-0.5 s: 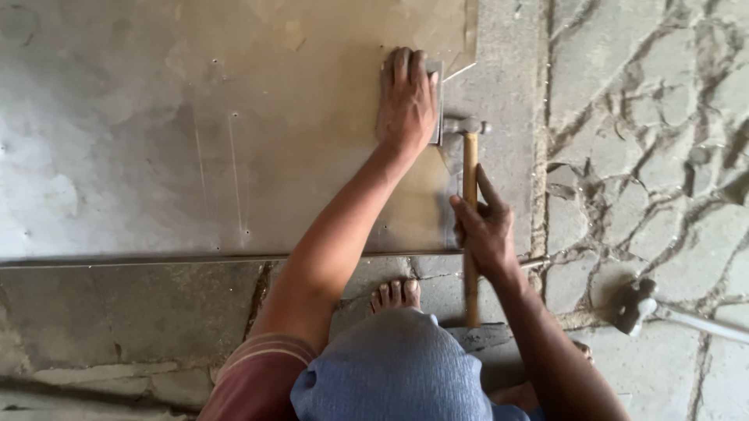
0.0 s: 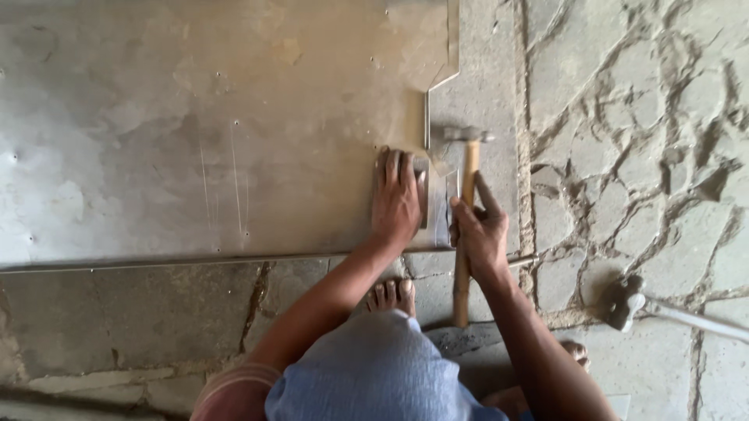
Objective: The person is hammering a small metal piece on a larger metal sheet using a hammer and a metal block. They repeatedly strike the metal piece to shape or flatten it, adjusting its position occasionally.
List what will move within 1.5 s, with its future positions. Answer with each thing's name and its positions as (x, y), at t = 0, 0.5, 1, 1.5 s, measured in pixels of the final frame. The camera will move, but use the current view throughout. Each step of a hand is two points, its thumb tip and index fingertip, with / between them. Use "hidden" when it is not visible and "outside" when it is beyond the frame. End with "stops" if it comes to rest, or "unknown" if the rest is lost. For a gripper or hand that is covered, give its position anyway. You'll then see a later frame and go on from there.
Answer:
ball-peen hammer with wooden handle: (467, 206) (468, 143) (483, 167) (497, 177)
rectangular metal block: (404, 193) (410, 181) (408, 174) (317, 279)
left hand: (421, 176)/(406, 153) (445, 203)/(415, 157) (421, 198)/(416, 153) (333, 304)/(317, 261)
right hand: (457, 202)/(477, 173) (460, 148)/(472, 112) (477, 181)/(488, 146) (489, 184)/(500, 153)

